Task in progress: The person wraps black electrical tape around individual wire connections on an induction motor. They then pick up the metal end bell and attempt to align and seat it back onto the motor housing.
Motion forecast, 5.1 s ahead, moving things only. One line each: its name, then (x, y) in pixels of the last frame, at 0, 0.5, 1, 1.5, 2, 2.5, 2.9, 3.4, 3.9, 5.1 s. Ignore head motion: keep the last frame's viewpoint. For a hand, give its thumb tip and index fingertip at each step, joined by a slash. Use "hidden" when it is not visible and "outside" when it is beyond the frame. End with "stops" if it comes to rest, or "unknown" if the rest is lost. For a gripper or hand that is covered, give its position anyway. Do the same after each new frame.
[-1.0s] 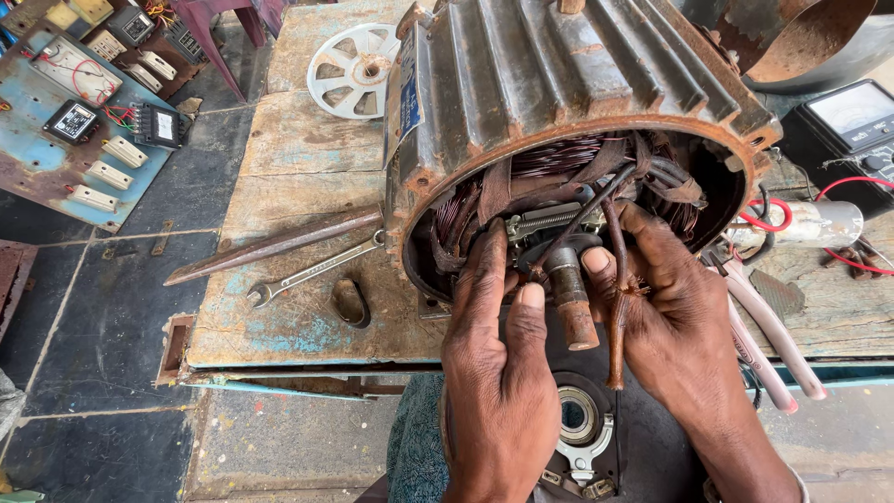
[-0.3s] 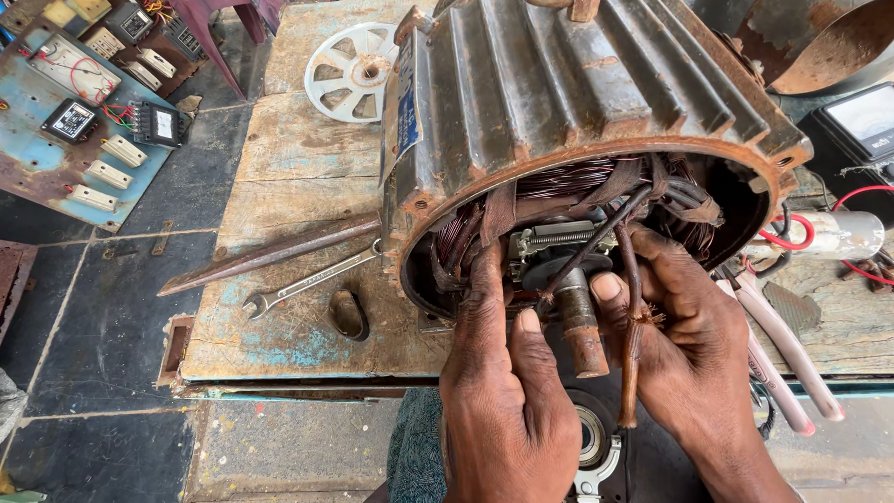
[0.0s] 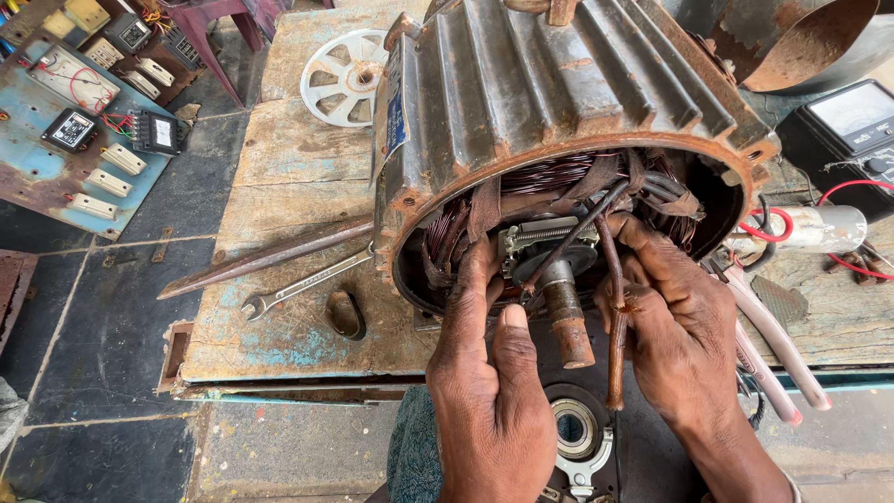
centrifugal switch with springs and black disc: (550, 249) (554, 248) (575, 240) (563, 235) (565, 235) (565, 239) (554, 237) stops
left hand: (507, 304)/(481, 245) (511, 308)/(484, 243) (572, 315)/(504, 230) (556, 329)/(493, 228) (551, 329)/(491, 230) (550, 334)/(483, 236) (582, 317)/(488, 228) (567, 319)/(475, 236) (587, 316)/(484, 231) (593, 336)/(485, 231)
right hand: (622, 269)/(607, 228) (620, 278)/(606, 229) (652, 297)/(665, 219) (627, 289)/(638, 226) (625, 285)/(641, 220) (616, 283)/(625, 219) (593, 281)/(601, 212) (596, 281)/(598, 218) (606, 279)/(602, 225) (600, 289)/(608, 220)

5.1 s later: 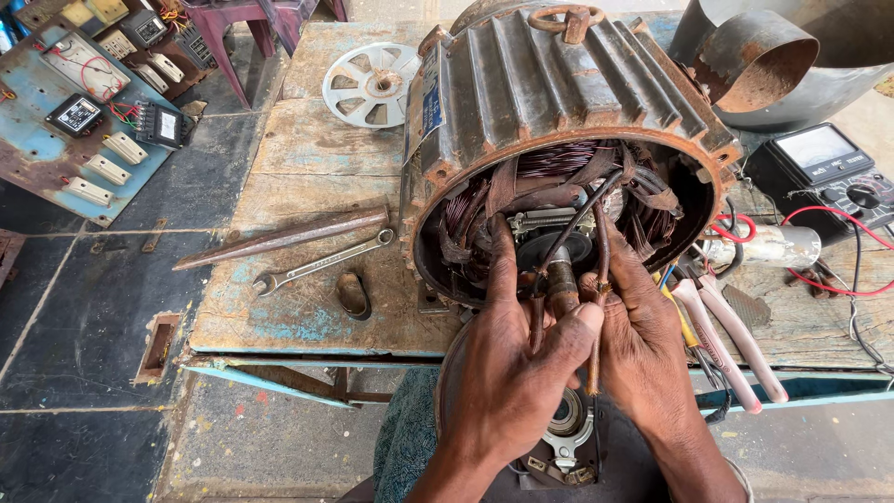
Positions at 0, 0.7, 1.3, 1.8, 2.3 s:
left hand: (586, 314)/(492, 224) (551, 326)/(505, 220) (578, 318)/(500, 219) (551, 322)/(507, 221) (575, 317)/(509, 219)
right hand: (591, 283)/(600, 225) (626, 303)/(602, 227) (610, 285)/(602, 228) (612, 281)/(599, 215) (622, 283)/(611, 219)

